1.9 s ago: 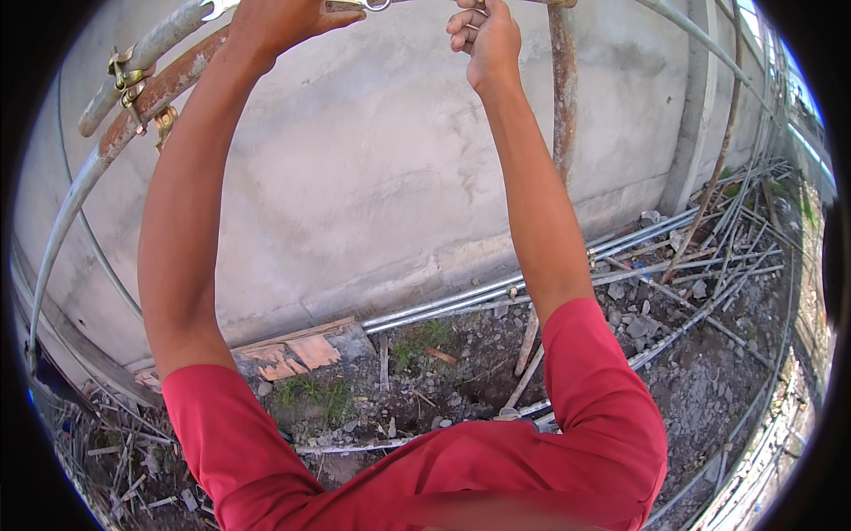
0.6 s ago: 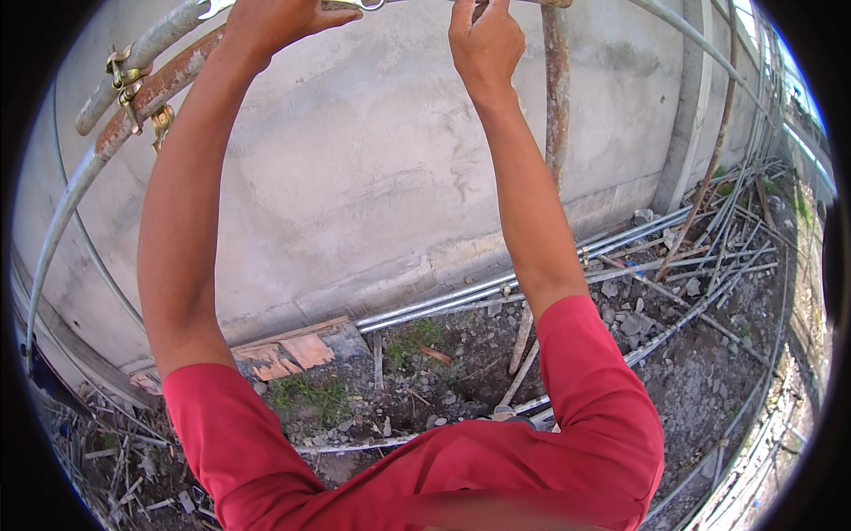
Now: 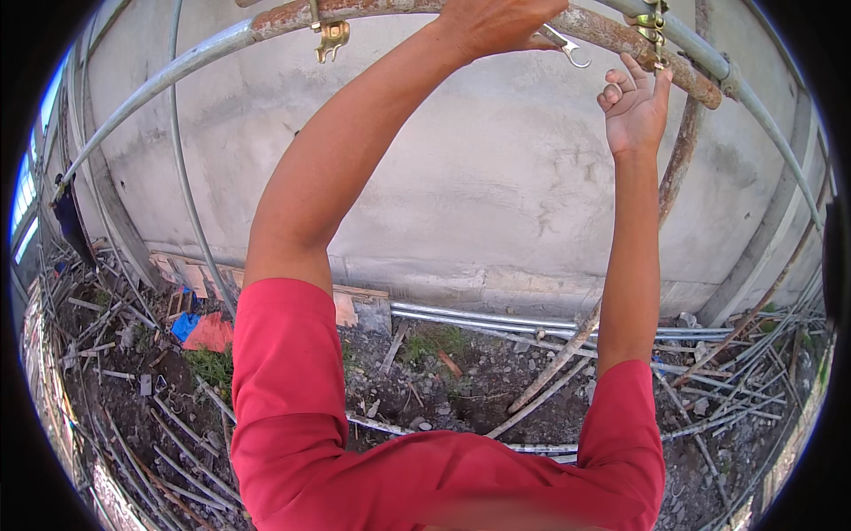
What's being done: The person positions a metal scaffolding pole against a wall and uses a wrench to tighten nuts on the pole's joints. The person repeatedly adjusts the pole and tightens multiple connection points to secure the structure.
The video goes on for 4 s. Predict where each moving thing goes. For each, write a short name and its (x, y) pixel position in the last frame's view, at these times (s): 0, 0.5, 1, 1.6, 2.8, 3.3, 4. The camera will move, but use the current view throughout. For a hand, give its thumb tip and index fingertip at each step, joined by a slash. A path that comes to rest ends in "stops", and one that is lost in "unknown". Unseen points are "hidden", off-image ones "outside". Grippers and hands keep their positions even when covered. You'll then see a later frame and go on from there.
silver combination wrench: (553, 36) (299, 48) (262, 37) (298, 70) (308, 73) (311, 78) (313, 70)
brass scaffold clamp with bolt and nut: (328, 32) (329, 30) (308, 23) (318, 15) (322, 12) (318, 6) (322, 12)
left hand: (553, 41)/(537, 8) (329, 36)/(313, 51) (295, 14)/(287, 22) (324, 19)/(325, 35) (318, 22)/(336, 32) stops
right hand: (660, 70)/(620, 57) (371, 60)/(367, 29) (325, 17)/outside (342, 18)/outside (355, 14)/outside (337, 13)/outside (343, 6)/outside

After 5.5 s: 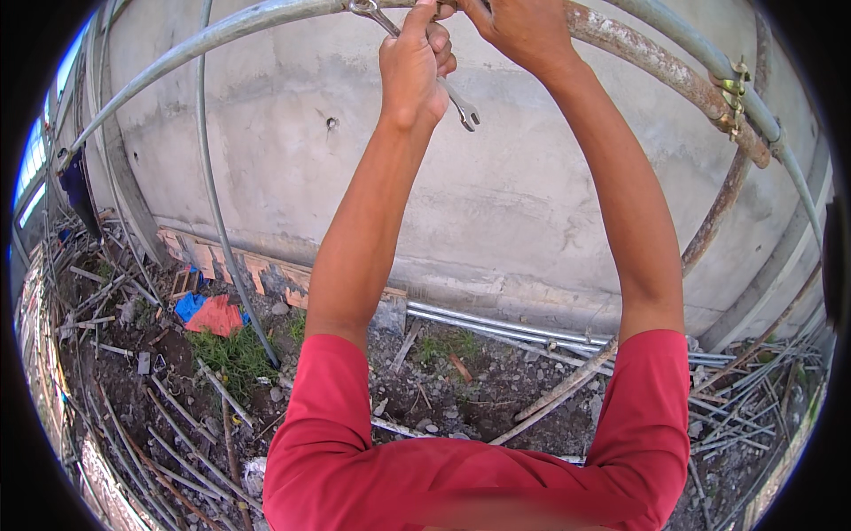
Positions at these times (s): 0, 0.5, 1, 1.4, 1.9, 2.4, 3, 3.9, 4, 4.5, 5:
silver combination wrench: (419, 60) (416, 61) (394, 2) (408, 326) (408, 320) (440, 44) (383, 29) (456, 44) (488, 38) (484, 45) (429, 5)
brass scaffold clamp with bolt and nut: (441, 5) outside outside outside (394, 5) outside outside outside outside (434, 4) outside
left hand: (422, 1)/(447, 13) (423, 0)/(447, 17) outside/(415, 19) (406, 283)/(426, 302) (411, 333)/(422, 333) (438, 50)/(465, 60) (395, 30)/(381, 37) (454, 53)/(489, 69) (478, 40)/(527, 54) (469, 46)/(516, 58) (499, 43)/(514, 21)
right hand: outside outside (487, 19)/(503, 20) (391, 8)/outside (395, 38)/outside (446, 8)/outside (466, 15)/outside (551, 32)/outside (553, 12)/outside (517, 1)/outside (427, 22)/outside

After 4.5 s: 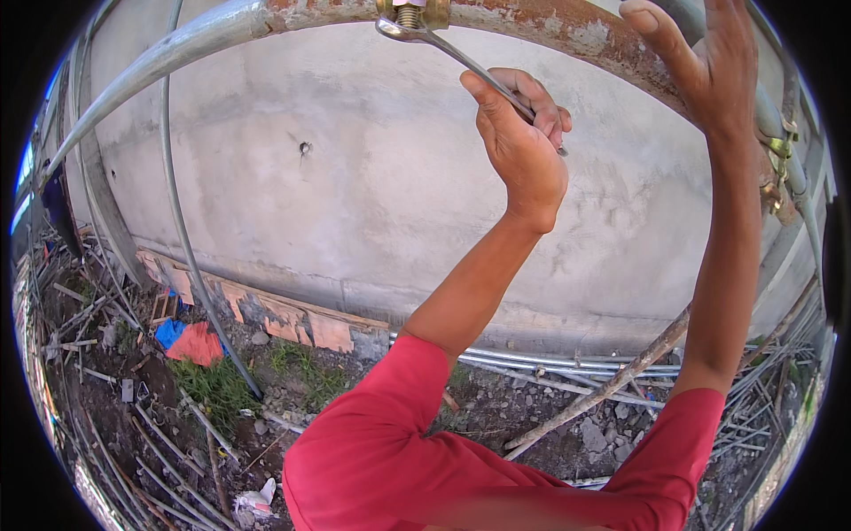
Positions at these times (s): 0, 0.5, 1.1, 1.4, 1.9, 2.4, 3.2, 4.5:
silver combination wrench: (485, 77) (406, 16) (365, 42) (349, 54) (222, 120) (486, 67) (231, 40) (349, 55)
brass scaffold clamp with bolt and nut: (412, 13) outside outside outside (402, 7) (413, 1) (408, 23) (415, 11)
left hand: (464, 78)/(529, 96) (508, 74)/(526, 41) (456, 31)/(476, 36) (363, 57)/(349, 83) (224, 128)/(215, 165) (477, 86)/(537, 115) (230, 74)/(181, 83) (359, 56)/(342, 86)
right hand: (557, 14)/outside (402, 43)/(471, 3) (395, 38)/(463, 21) (464, 36)/outside (462, 18)/outside outside outside outside

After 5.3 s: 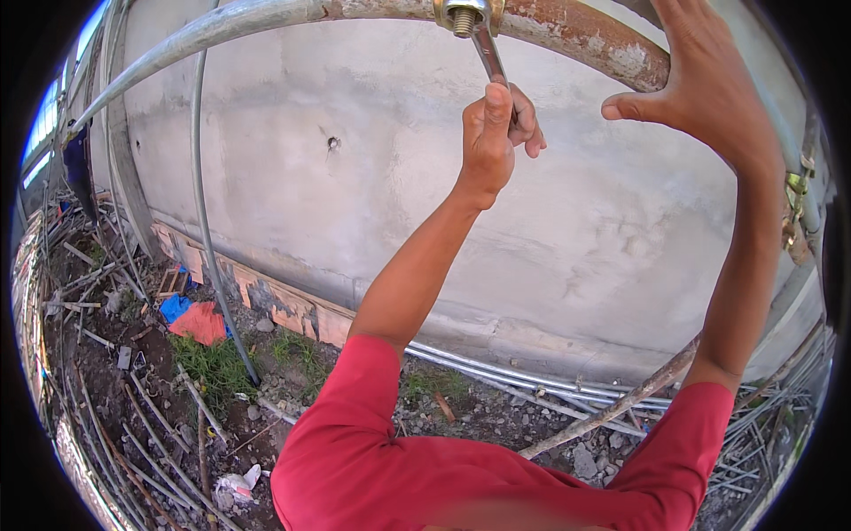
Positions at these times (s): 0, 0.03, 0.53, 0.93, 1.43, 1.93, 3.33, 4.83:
silver combination wrench: (496, 74) (499, 72) (401, 44) (379, 99) (395, 72) (619, 329) (526, 196) (318, 19)
left hand: (486, 87)/(519, 133) (489, 87)/(524, 131) (393, 65)/(374, 81) (381, 104)/(369, 127) (407, 93)/(417, 131) (607, 313)/(637, 243) (531, 227)/(525, 222) (333, 54)/(298, 52)
right hand: (618, 107)/outside (625, 112)/outside (645, 95)/outside unknown

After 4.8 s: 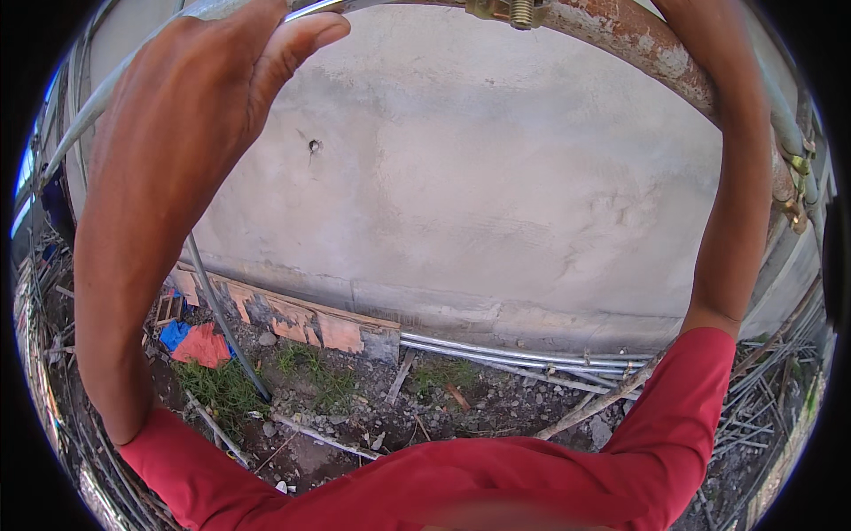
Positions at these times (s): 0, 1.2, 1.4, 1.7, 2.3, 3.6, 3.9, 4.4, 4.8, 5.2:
silver combination wrench: (306, 11) (543, 52) (535, 50) (542, 59) (333, 27) (480, 57) (373, 37) (415, 67) (498, 65) (491, 57)
brass scaffold clamp with bolt and nut: (508, 11) outside outside outside outside outside (510, 8) outside outside outside
left hand: (331, 50)/(282, 53) (515, 67)/(592, 102) (533, 74)/(595, 111) (544, 90)/(561, 127) (331, 48)/(275, 88) (485, 76)/(471, 118) (364, 68)/(326, 99) (416, 90)/(434, 136) (490, 80)/(536, 118) (507, 87)/(525, 126)

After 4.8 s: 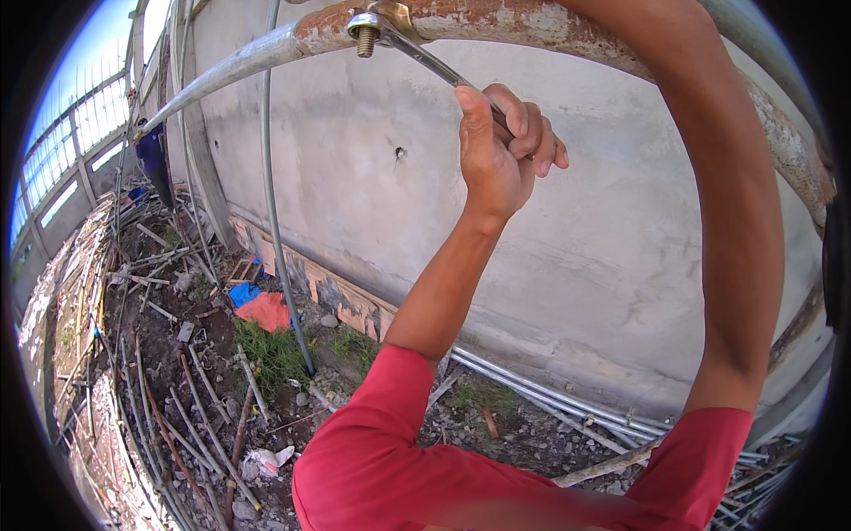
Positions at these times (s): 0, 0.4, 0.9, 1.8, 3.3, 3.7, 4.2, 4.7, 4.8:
silver combination wrench: (455, 81) (454, 74) (405, 78) (416, 75) outside outside outside outside outside
brass scaffold clamp with bolt and nut: (379, 23) (375, 26) (400, 25) (380, 21) (364, 14) stops
left hand: (439, 95)/(509, 129) (453, 99)/(506, 137) (395, 97)/(403, 133) (413, 93)/(454, 126) (155, 42)/(154, 41) unknown
right hand: outside outside outside outside (644, 24)/outside outside outside outside outside

